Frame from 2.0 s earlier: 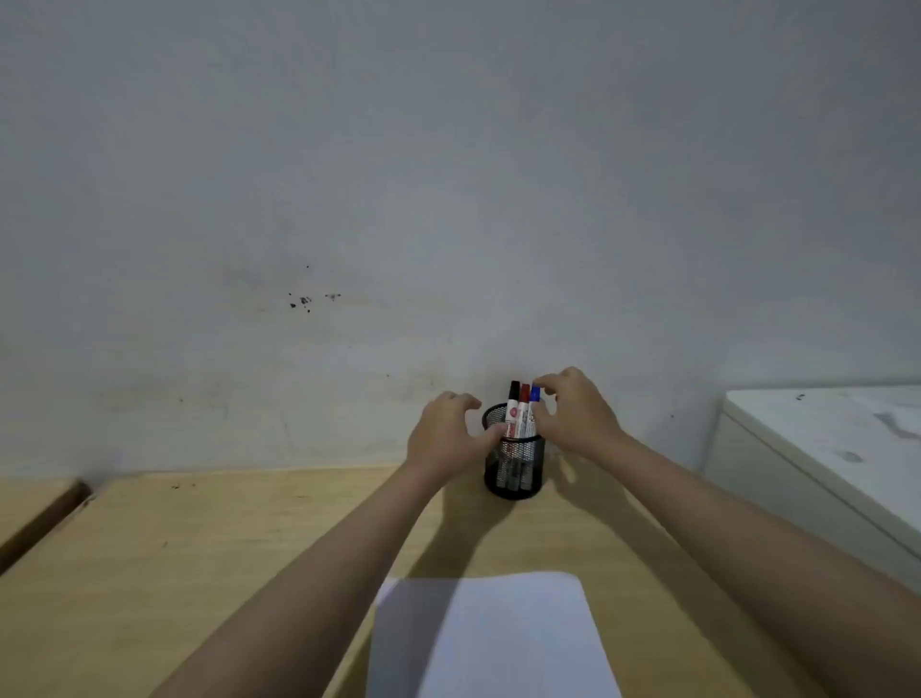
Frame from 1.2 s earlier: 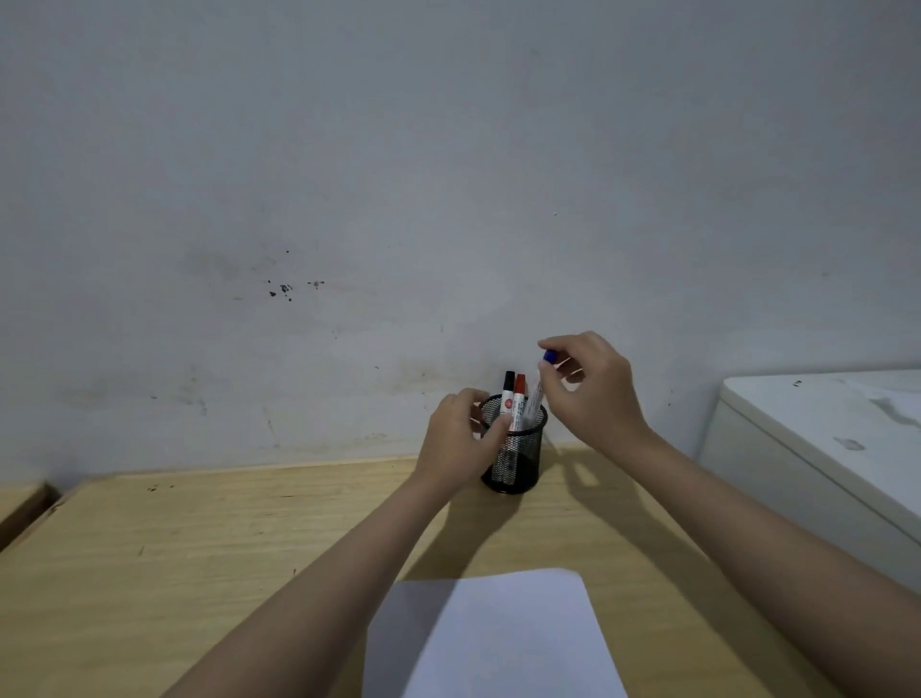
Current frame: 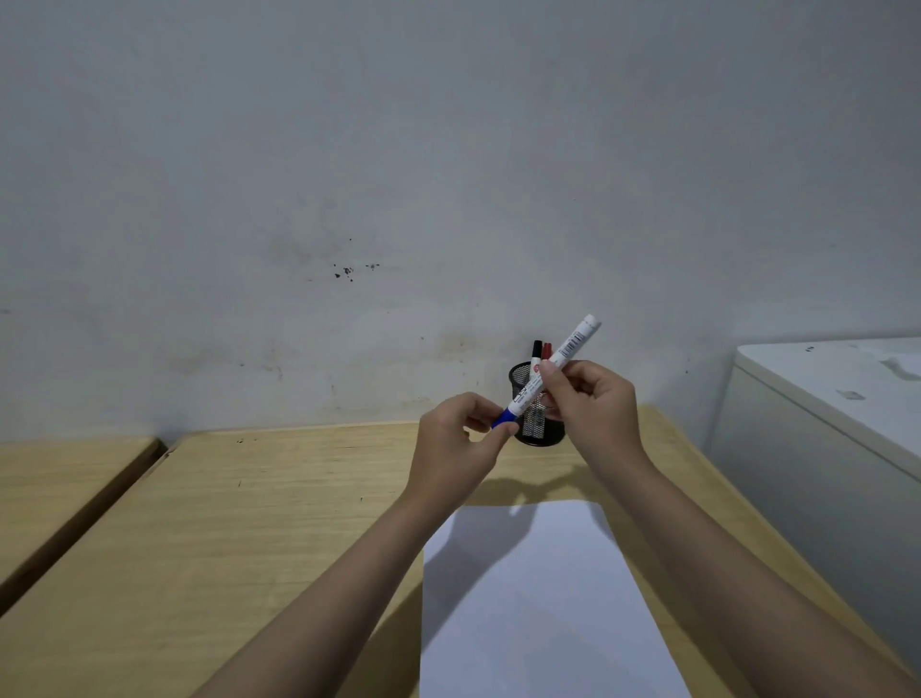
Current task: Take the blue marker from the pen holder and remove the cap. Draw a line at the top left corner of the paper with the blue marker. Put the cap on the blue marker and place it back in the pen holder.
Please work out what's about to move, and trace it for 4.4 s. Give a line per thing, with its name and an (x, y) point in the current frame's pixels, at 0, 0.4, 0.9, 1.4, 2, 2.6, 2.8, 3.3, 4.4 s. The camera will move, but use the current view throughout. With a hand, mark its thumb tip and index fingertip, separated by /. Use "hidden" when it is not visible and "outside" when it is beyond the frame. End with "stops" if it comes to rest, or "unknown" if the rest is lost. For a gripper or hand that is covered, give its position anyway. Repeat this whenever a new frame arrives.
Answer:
blue marker with white barrel: (548, 368) (566, 369) (564, 401) (530, 453) (487, 490) (481, 494) (481, 493) (506, 481) (523, 444)
blue marker cap: (502, 419) (516, 435) (437, 479) (438, 478) (438, 478) (438, 478) (438, 478) (438, 478) (460, 444)
left hand: (515, 422)/(507, 419) (508, 436)/(521, 444) (434, 483)/(444, 474) (432, 491)/(426, 476) (435, 535)/(431, 506) (432, 536)/(430, 507) (431, 535)/(429, 507) (433, 537)/(429, 508) (456, 450)/(461, 438)
right hand: (541, 363)/(536, 380) (546, 379)/(538, 388) (544, 412)/(543, 422) (493, 455)/(500, 454) (451, 498)/(457, 498) (447, 504)/(451, 503) (445, 506)/(450, 504) (470, 476)/(472, 481) (483, 439)/(487, 440)

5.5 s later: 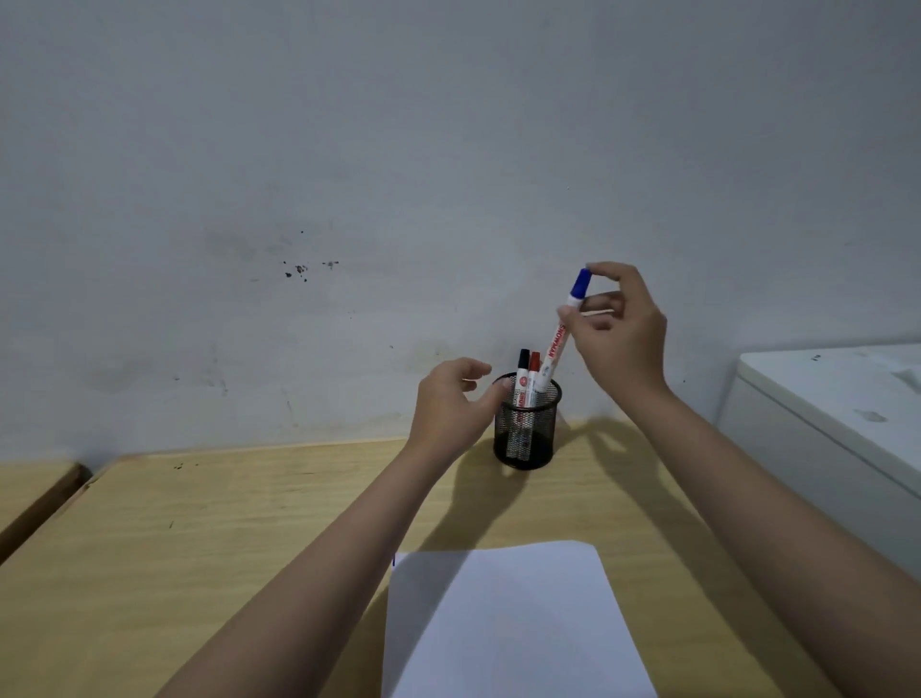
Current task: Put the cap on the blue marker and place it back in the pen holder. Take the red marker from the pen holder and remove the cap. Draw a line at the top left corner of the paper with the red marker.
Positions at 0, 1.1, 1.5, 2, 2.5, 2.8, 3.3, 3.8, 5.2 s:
blue marker with white barrel: (561, 334) (535, 403) stops
blue marker cap: (581, 284) (537, 359) stops
red marker with white barrel: (530, 403) (530, 400) (531, 398) (541, 368) (524, 371) (531, 397) (556, 402) (594, 398) (461, 532)
red marker cap: (534, 360) (531, 360) (535, 360) (585, 370) (524, 419) (480, 453) (490, 447) (434, 462) (423, 509)
left hand: (508, 377)/(490, 366) (530, 398)/(500, 394) (531, 400)/(499, 396) (523, 382)/(521, 365) (524, 404)/(503, 399) (518, 438)/(488, 410) (500, 454)/(503, 450) (442, 465)/(444, 456) (407, 591)/(397, 556)
right hand: (565, 308)/(585, 271) (523, 370)/(538, 351) (525, 372)/(534, 353) (570, 369)/(582, 371) (555, 391)/(559, 383) (534, 384)/(531, 393) (512, 405)/(512, 421) (548, 399)/(544, 413) (410, 537)/(430, 545)

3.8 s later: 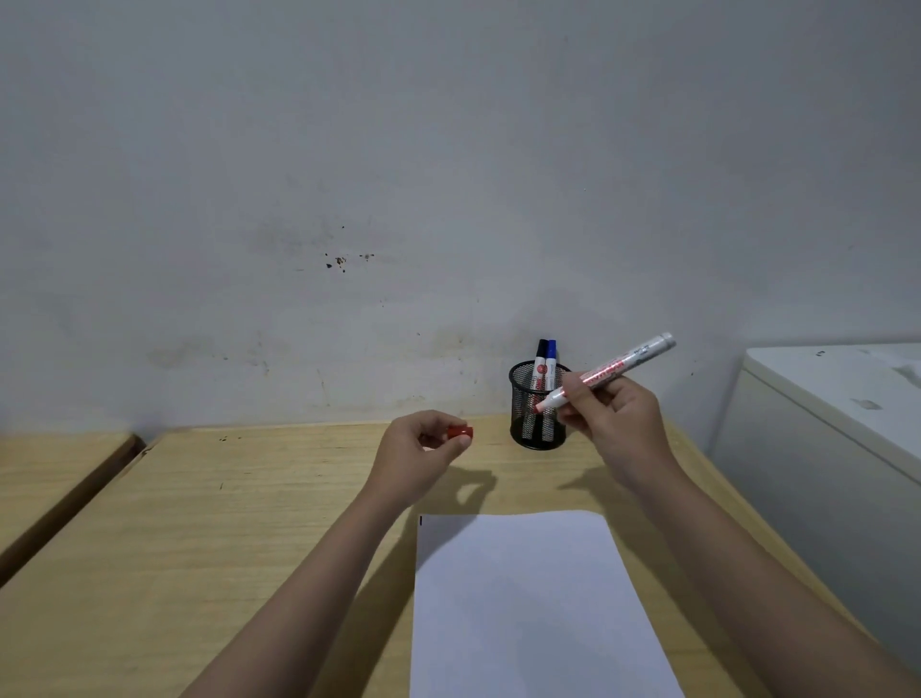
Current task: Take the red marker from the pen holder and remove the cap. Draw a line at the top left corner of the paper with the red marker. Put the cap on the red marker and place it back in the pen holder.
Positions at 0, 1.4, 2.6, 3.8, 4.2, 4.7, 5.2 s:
red marker with white barrel: (604, 373) (472, 497) (508, 481) (561, 452) (545, 419) (604, 319) (571, 361)
red marker cap: (459, 432) (448, 477) (448, 477) (480, 445) (489, 410) (611, 284) (570, 333)
left hand: (466, 435)/(468, 428) (434, 546)/(424, 516) (445, 493)/(444, 463) (474, 450)/(482, 441) (485, 408)/(483, 402) (541, 373)/(515, 363) (545, 381)/(518, 375)
right hand: (564, 375)/(560, 387) (436, 499)/(454, 506) (478, 460)/(489, 473) (502, 430)/(509, 438) (504, 412)/(524, 406) (586, 306)/(606, 271) (557, 349)/(561, 328)

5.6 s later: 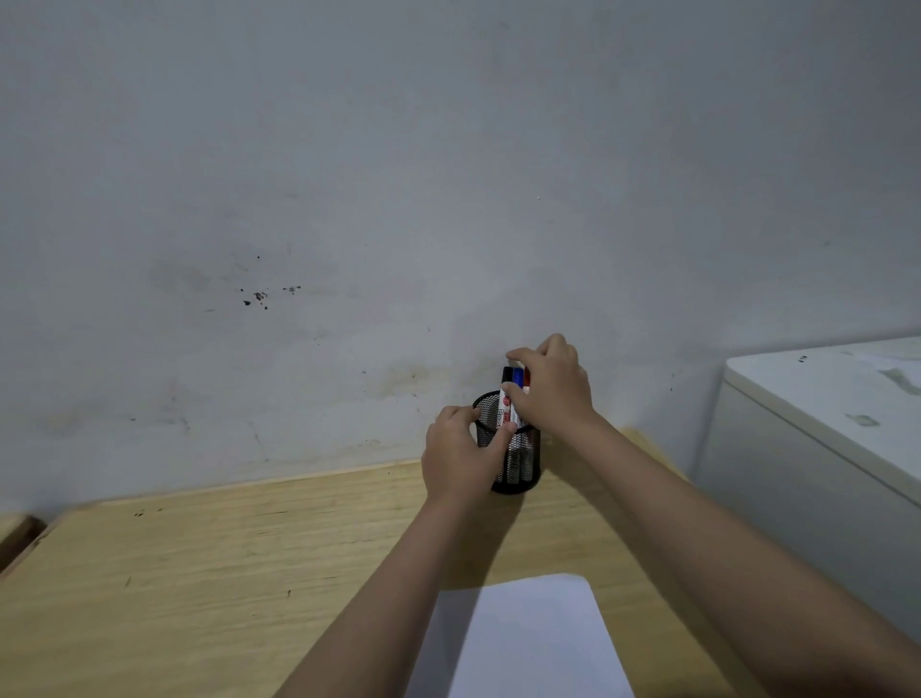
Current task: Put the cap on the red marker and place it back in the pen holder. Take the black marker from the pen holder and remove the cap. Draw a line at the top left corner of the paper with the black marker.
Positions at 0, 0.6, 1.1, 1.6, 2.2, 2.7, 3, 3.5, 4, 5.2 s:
black marker with white barrel: (504, 416) (516, 419) (494, 416) (502, 399) (473, 406) (500, 445) (502, 455) (506, 454) (513, 471) (443, 559)
black marker cap: (508, 374) (503, 373) (498, 372) (519, 348) (482, 420) (439, 504) (431, 505) (430, 517) (390, 535) (391, 551)
left hand: (512, 421)/(482, 413) (513, 430)/(478, 409) (513, 454)/(479, 407) (504, 440)/(484, 408) (488, 435)/(469, 428) (476, 498)/(459, 481) (454, 510)/(459, 496) (423, 513)/(444, 527) (391, 539)/(401, 530) (381, 653)/(373, 622)
right hand: (507, 383)/(511, 354) (524, 380)/(512, 378) (496, 381)/(497, 362) (516, 351)/(512, 342) (532, 468)/(531, 464) (495, 426)/(494, 438) (463, 458)/(465, 475) (468, 458)/(461, 471) (476, 479)/(473, 494) (398, 562)/(415, 574)

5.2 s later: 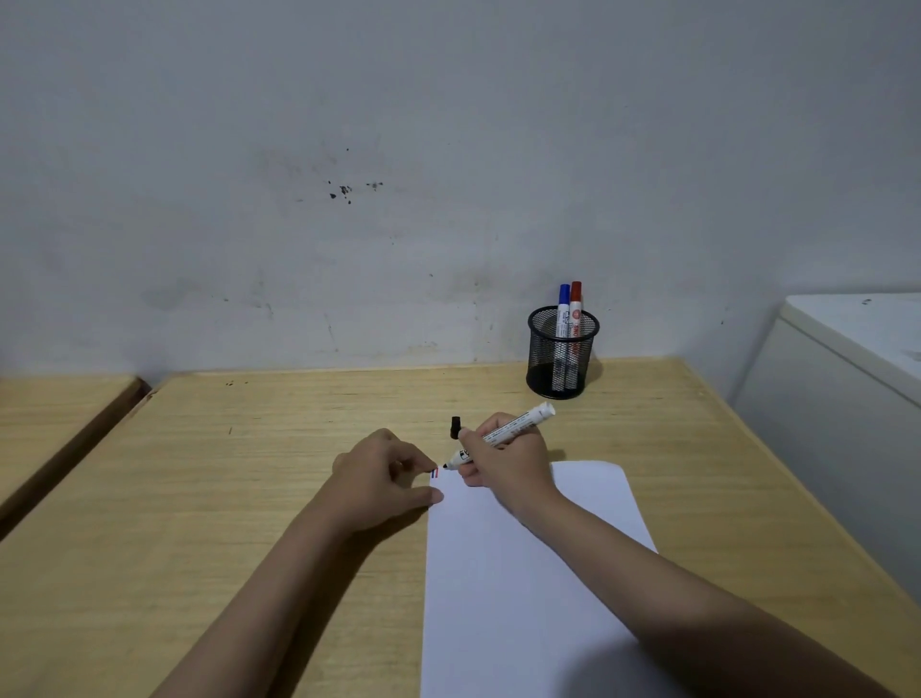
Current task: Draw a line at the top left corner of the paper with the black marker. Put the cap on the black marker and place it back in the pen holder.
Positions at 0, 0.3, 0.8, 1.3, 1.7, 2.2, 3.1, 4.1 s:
black marker with white barrel: (501, 436) (496, 441) (496, 443) (525, 435) (553, 427) (576, 380) (534, 321) (593, 300)
black marker cap: (455, 426) (455, 426) (455, 426) (455, 426) (455, 426) (481, 379) (480, 337) (606, 253)
left hand: (447, 498)/(441, 474) (447, 496)/(441, 471) (446, 495)/(441, 471) (446, 493)/(438, 471) (466, 424)/(472, 401) (473, 387)/(477, 375) (479, 338)/(480, 331) (562, 323)/(535, 326)
right hand: (461, 433)/(476, 443) (459, 442)/(478, 450) (458, 447)/(477, 452) (487, 422)/(500, 434) (516, 403)/(529, 420) (530, 357)/(548, 375) (514, 322)/(535, 358) (585, 273)/(603, 244)

